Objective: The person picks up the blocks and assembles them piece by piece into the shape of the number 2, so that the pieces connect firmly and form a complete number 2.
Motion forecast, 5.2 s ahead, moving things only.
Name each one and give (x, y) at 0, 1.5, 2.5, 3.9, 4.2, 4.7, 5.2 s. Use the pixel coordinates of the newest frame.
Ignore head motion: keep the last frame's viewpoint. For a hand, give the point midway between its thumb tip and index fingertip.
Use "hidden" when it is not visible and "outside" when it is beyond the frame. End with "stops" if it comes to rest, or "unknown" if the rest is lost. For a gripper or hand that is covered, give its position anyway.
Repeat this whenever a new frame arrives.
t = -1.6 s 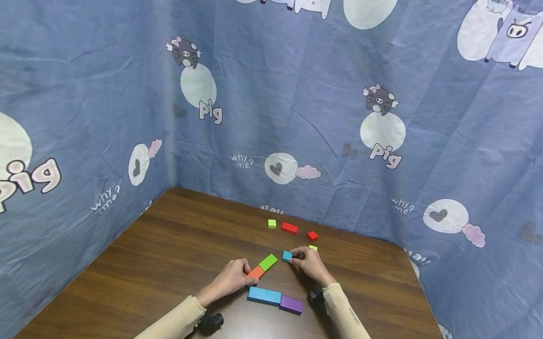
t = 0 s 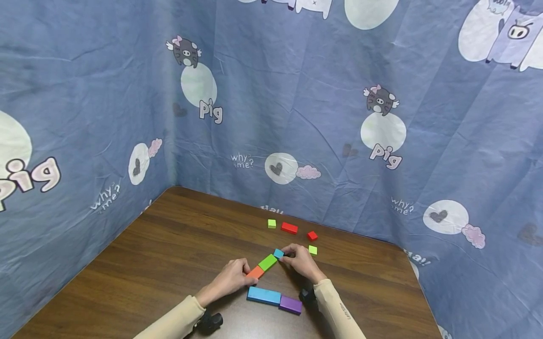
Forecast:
right hand: (273, 255) (273, 254) (277, 258) (306, 247) stops

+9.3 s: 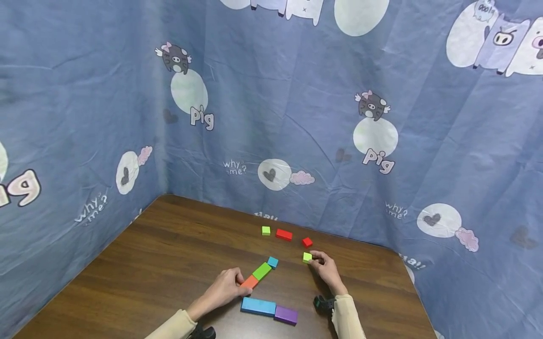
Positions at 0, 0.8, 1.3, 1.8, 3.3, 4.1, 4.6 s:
small lime-green square block: (307, 257) (306, 256) (303, 256) (300, 255) (289, 252) (282, 252) (279, 253)
right hand: (301, 256) (300, 256) (298, 255) (295, 254) (284, 251) (278, 250) (275, 251)

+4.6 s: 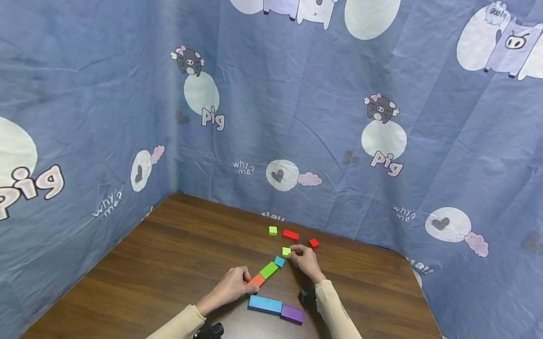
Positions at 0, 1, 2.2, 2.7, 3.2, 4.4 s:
right hand: (281, 251) (279, 251) (278, 252) (277, 251) (279, 252) (295, 248)

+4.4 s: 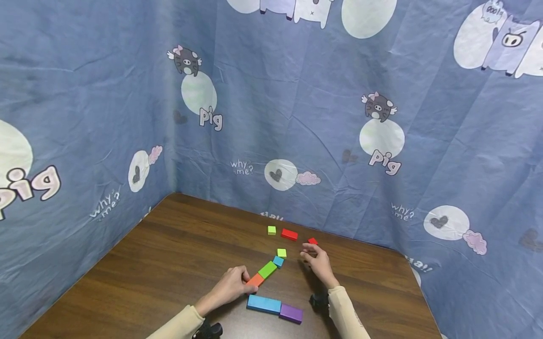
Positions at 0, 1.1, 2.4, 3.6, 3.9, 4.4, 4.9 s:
small red square block: (312, 241) (313, 243) (312, 243) (310, 244) (308, 246) (306, 245) (302, 245)
right hand: (294, 247) (307, 242) (307, 242) (303, 243) (302, 243) (301, 244) (297, 245)

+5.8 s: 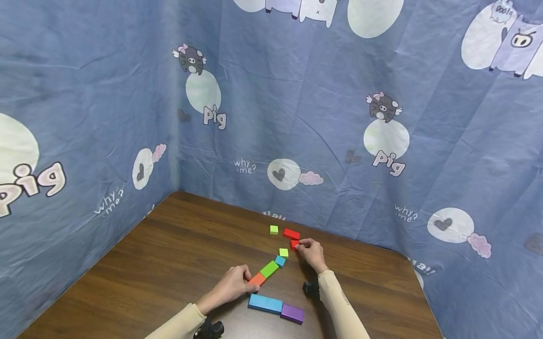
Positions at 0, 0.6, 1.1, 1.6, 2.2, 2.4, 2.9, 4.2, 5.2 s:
small red square block: (294, 244) (291, 243) (286, 243) (283, 243) stops
right hand: (290, 243) (286, 243) (282, 242) (279, 242) (277, 242) (277, 242) (276, 242) (278, 244) (281, 241)

